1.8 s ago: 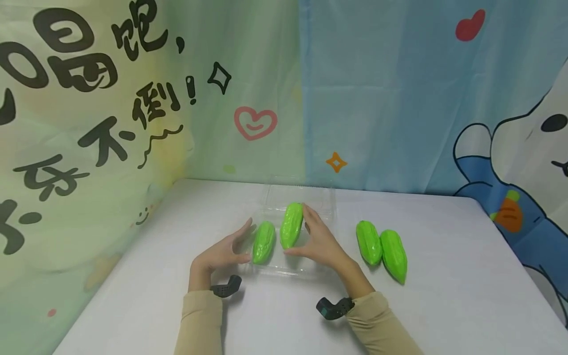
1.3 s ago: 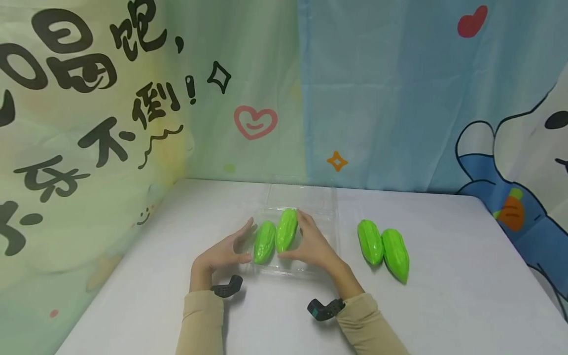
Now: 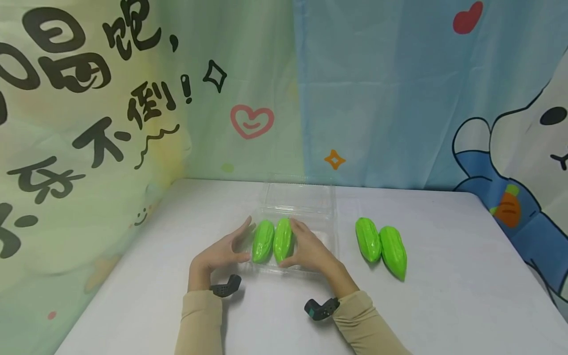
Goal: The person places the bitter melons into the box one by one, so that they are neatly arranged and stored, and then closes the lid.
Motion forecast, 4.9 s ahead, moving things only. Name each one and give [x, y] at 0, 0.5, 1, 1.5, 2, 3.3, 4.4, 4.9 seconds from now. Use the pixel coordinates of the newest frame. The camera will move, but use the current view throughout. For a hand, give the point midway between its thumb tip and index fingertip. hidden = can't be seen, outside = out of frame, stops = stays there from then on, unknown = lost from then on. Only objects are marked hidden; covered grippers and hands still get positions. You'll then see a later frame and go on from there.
right hand: [292, 239] [291, 240] [291, 240] [290, 238] [296, 223] [388, 223] [402, 244] [400, 247]

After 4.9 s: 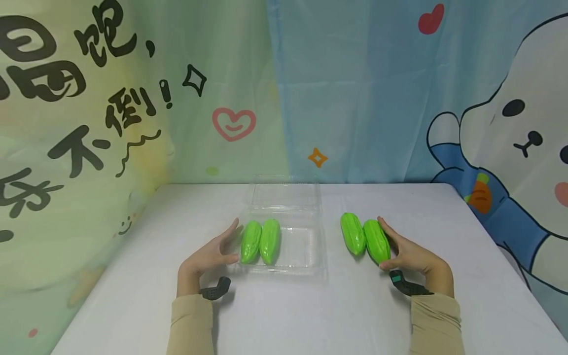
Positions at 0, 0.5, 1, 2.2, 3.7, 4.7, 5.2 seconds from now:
green bitter melon: [377, 244] [377, 243] [377, 243] [378, 240] [367, 224] [340, 219] [329, 215]
right hand: [382, 238] [383, 239] [383, 239] [385, 237] [372, 222] [348, 218] [336, 215]

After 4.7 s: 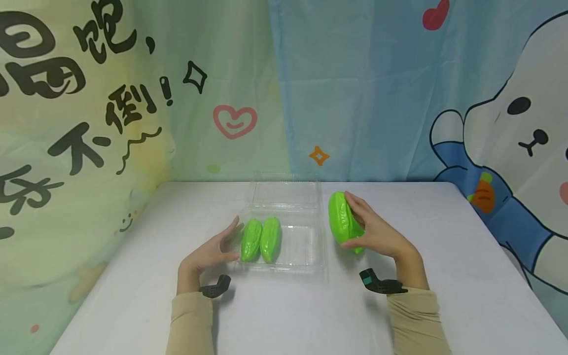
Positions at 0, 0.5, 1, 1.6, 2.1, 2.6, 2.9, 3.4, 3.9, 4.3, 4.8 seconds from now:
green bitter melon: [341, 218] [330, 214] [319, 215] [303, 221] [293, 228] [289, 233] [289, 236] [289, 239] stops
right hand: [349, 217] [337, 214] [327, 214] [310, 221] [300, 227] [297, 232] [294, 236] stops

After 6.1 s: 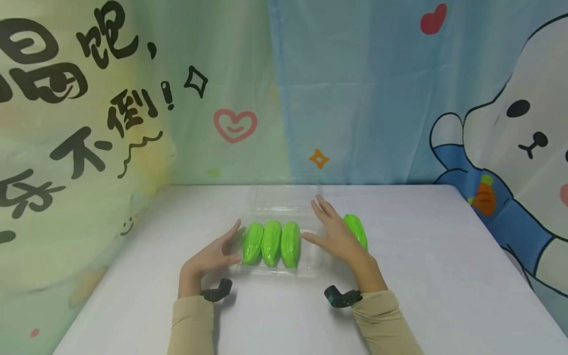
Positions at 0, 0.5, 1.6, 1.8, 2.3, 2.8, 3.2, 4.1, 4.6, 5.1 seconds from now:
right hand: [313, 216] [351, 208] [365, 233] [364, 234] unknown

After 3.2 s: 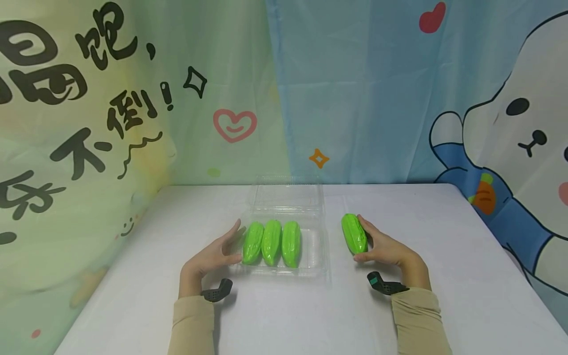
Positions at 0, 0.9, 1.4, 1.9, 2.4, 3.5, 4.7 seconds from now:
green bitter melon: [354, 235] [353, 233] [354, 232] [354, 226] [348, 221] [319, 227] [307, 236]
right hand: [360, 234] [360, 233] [361, 231] [362, 226] [356, 221] [326, 226] [308, 239]

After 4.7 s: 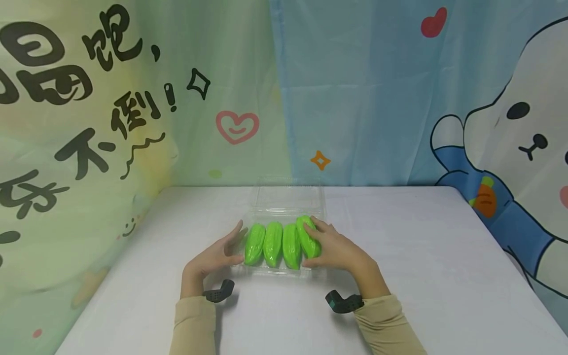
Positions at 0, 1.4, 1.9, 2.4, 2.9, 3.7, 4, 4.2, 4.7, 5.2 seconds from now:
right hand: [309, 241] [316, 238] [316, 239] [315, 240] [316, 239] [331, 201] [332, 198] [331, 198] [326, 200] [326, 199]

